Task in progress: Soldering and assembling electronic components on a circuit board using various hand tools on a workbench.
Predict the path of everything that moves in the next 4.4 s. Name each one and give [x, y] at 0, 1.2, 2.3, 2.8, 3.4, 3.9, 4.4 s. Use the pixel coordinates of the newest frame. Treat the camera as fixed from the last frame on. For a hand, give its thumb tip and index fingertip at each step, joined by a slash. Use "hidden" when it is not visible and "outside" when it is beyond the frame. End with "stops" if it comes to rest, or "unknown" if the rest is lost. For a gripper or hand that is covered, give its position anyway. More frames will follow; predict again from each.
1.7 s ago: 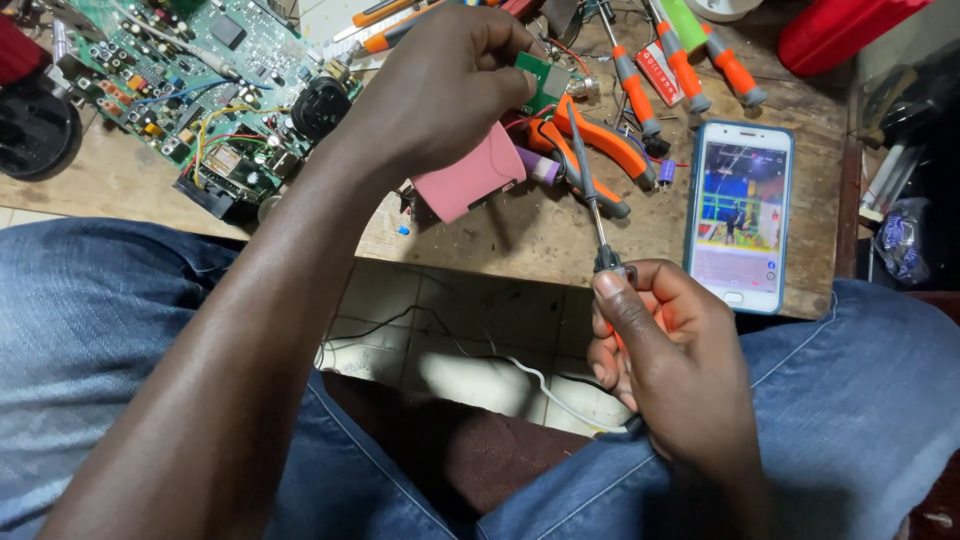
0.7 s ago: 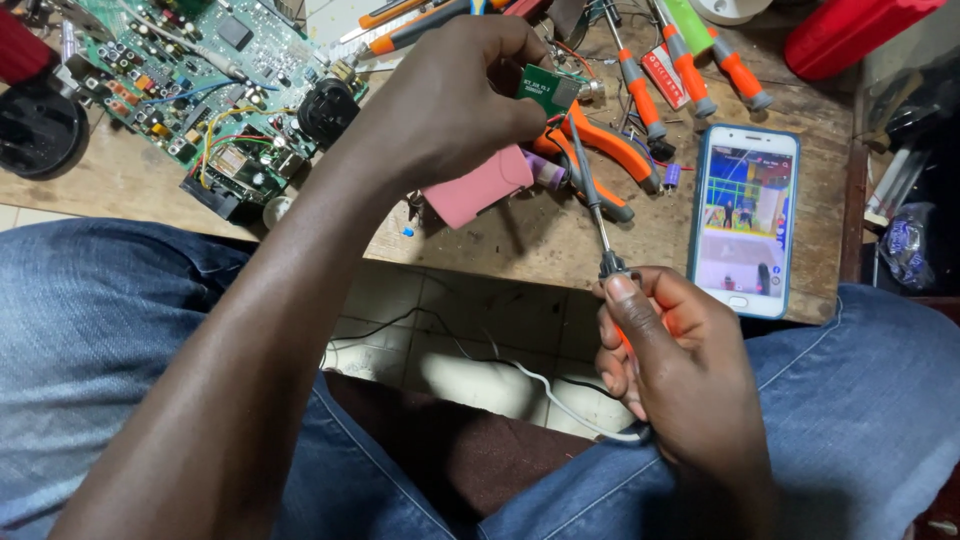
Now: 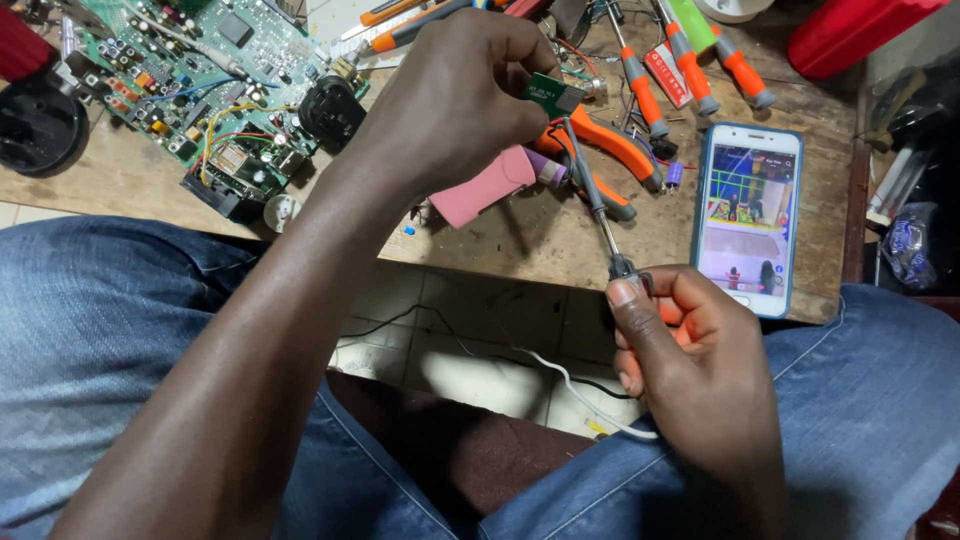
small green circuit board: [552, 96] [559, 115] stops
right hand: [616, 290]/[617, 313] [621, 301]/[637, 324] [610, 303]/[630, 319] [607, 301]/[629, 322] [612, 300]/[638, 313] [618, 299]/[630, 308] [624, 296]/[655, 298]

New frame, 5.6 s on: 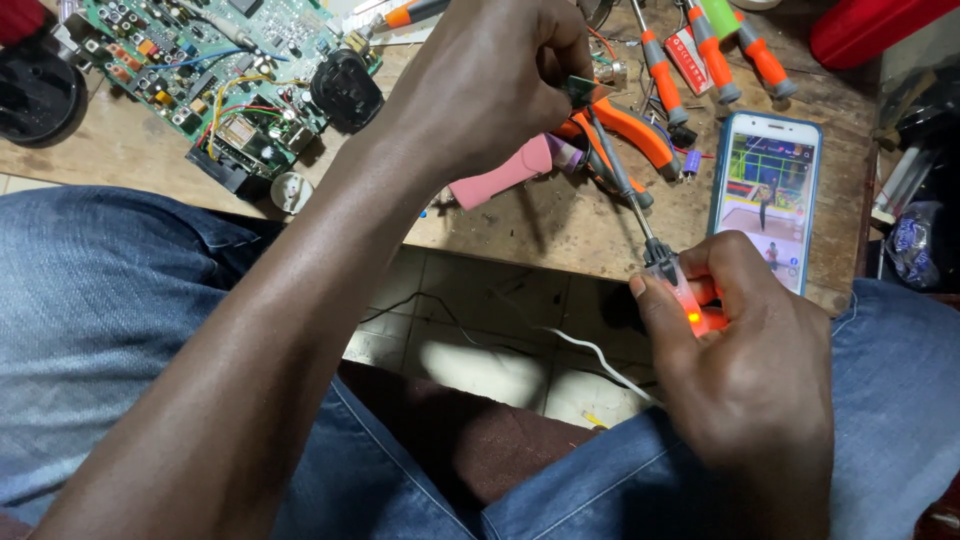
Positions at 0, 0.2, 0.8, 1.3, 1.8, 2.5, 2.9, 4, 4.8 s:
soldering iron with translucent handle: [660, 260] [657, 260] [778, 32] outside outside [689, 9] [657, 57] [515, 69] [631, 170]
small green circuit board: [579, 90] [581, 79] [559, 53] [565, 55] [564, 59] [506, 34] [500, 43] outside [541, 73]
pink plastic housing: [501, 170] [501, 170] [501, 170] [501, 170] [524, 145] [473, 119] [475, 127] [296, 48] [510, 155]
purple cylindrical battery: [564, 153] [564, 153] [564, 153] [564, 153] [569, 147] [516, 110] [507, 114] outside [537, 130]
orange and grey pliers: [618, 139] [618, 139] [618, 139] [618, 139] [618, 139] [618, 139] [618, 139] [439, 49] [433, 8]
left hand: [548, 102]/[567, 79] [553, 106]/[547, 80] [527, 40]/[556, 30] [540, 35]/[549, 39] [552, 188]/[515, 40] [463, 145]/[463, 53] [475, 151]/[451, 38] [341, 72]/outside [511, 185]/[474, 73]
right hand: [641, 281]/[681, 287] [640, 280]/[664, 292] [688, 78]/[708, 112] [583, 61]/[599, 47] [587, 52]/[612, 40] [641, 71]/[656, 85] [629, 112]/[703, 135] [506, 110]/[505, 119] [612, 206]/[660, 216]

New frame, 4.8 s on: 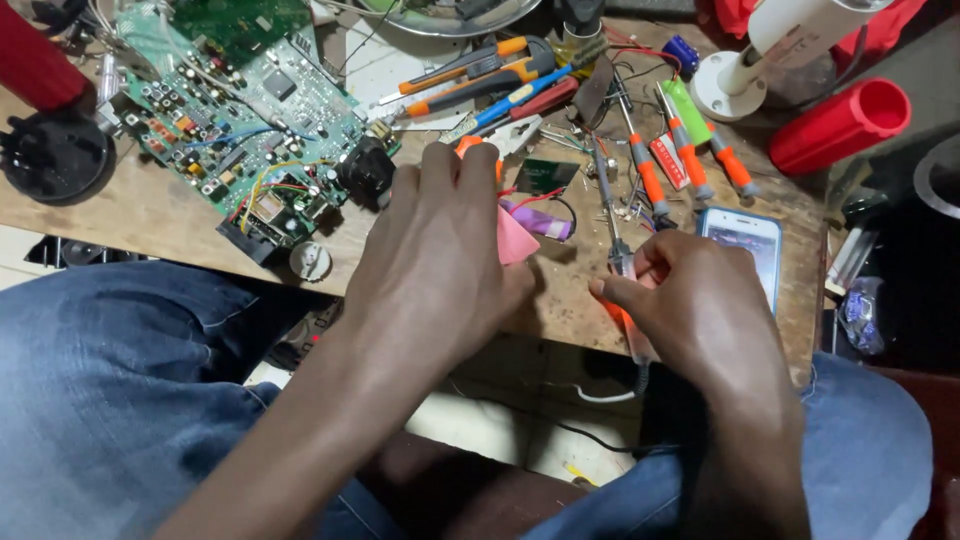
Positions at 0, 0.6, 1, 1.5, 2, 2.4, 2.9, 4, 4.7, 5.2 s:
small green circuit board: [546, 177] [554, 183] [554, 183] [554, 183] [571, 173] [588, 195] [553, 223] [597, 267] [589, 166] [605, 156]
pink plastic housing: [511, 234] [519, 230] [520, 231] [516, 232] [511, 211] [542, 156] [570, 158] [583, 180] [569, 169] [558, 212]
purple cylindrical battery: [540, 222] [547, 234] [547, 234] [547, 234] [554, 215] [617, 190] [653, 199] [679, 214] [688, 241] [708, 233]
left hand: [516, 268]/[488, 172] [519, 267]/[497, 172] [519, 271]/[499, 159] [518, 275]/[492, 149] [535, 266]/[504, 100] [596, 223]/[583, 31] [555, 235]/[586, 57] [600, 250]/[626, 103] [573, 259]/[575, 51] [585, 285]/[581, 130]
right hand: [602, 286]/[643, 297] [594, 278]/[633, 293] [584, 281]/[627, 294] [591, 277]/[637, 283] [594, 223]/[612, 191] [629, 262]/[642, 179] [628, 251]/[692, 245] [682, 306]/[752, 244] [659, 259]/[765, 216] [654, 229]/[768, 206]

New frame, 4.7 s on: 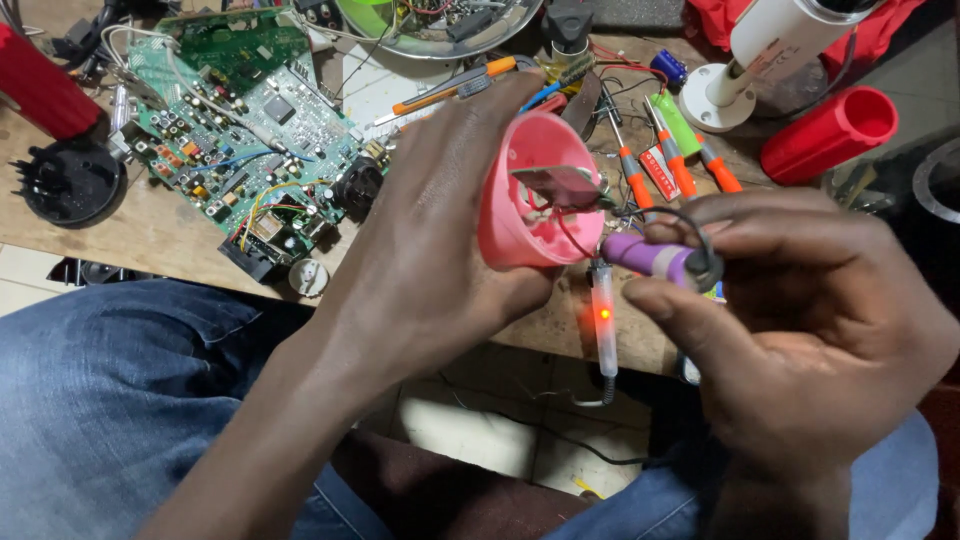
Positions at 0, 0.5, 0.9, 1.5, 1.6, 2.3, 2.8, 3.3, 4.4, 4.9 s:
small green circuit board: [561, 187] [574, 178] [613, 192] [628, 240] [624, 243] [618, 239] [632, 211] [642, 188] [532, 160] [507, 161]
pink plastic housing: [540, 192] [531, 233] [542, 221] [575, 240] [575, 241] [578, 230] [571, 215] [568, 206] [474, 209] [467, 235]
purple cylindrical battery: [657, 260] [674, 252] [695, 257] [694, 293] [694, 294] [706, 291] [721, 273] [724, 260] [581, 218] [530, 224]
left hand: [549, 277]/[536, 83] [557, 304]/[551, 154] [521, 280]/[576, 116] [523, 266]/[614, 153] [519, 264]/[613, 153] [570, 257]/[604, 150] [556, 273]/[589, 137] [557, 257]/[575, 129] [480, 273]/[476, 223] [481, 306]/[474, 258]
right hand: [627, 277]/[728, 235] [621, 249]/[727, 226] [674, 214]/[749, 208] [675, 204]/[724, 223] [675, 203]/[721, 225] [713, 211]/[715, 226] [753, 212]/[758, 204] [760, 205]/[768, 197] [591, 206]/[615, 197] [525, 230]/[546, 214]

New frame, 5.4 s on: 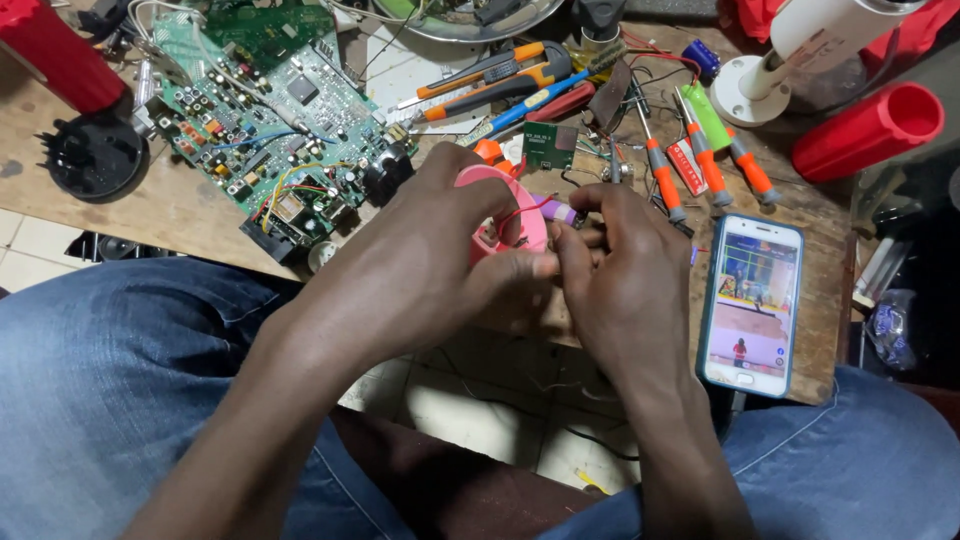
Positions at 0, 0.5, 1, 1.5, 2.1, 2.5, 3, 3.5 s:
small green circuit board: [549, 145] [549, 145] [562, 163] [565, 169] [578, 163] [582, 160] [571, 166] [583, 172]
pink plastic housing: [506, 219] [512, 243] [511, 242] [516, 244] [526, 240] [536, 245] [548, 258] [537, 254]
purple cylindrical battery: [557, 212] [553, 200] [554, 204] [560, 208] [567, 214] [574, 214] [572, 227] [584, 210]
left hand: [543, 259]/[508, 244] [527, 215]/[533, 210] [527, 213]/[532, 206] [524, 209]/[541, 202] [536, 214]/[551, 205] [549, 211]/[558, 205] [561, 204]/[552, 212] [559, 201]/[547, 226]
right hand: [560, 225]/[573, 206] [560, 231]/[560, 192] [557, 210]/[560, 184] [583, 192]/[579, 167] [577, 197]/[575, 189] [623, 187]/[616, 141] [600, 166]/[584, 157] [610, 164]/[595, 157]

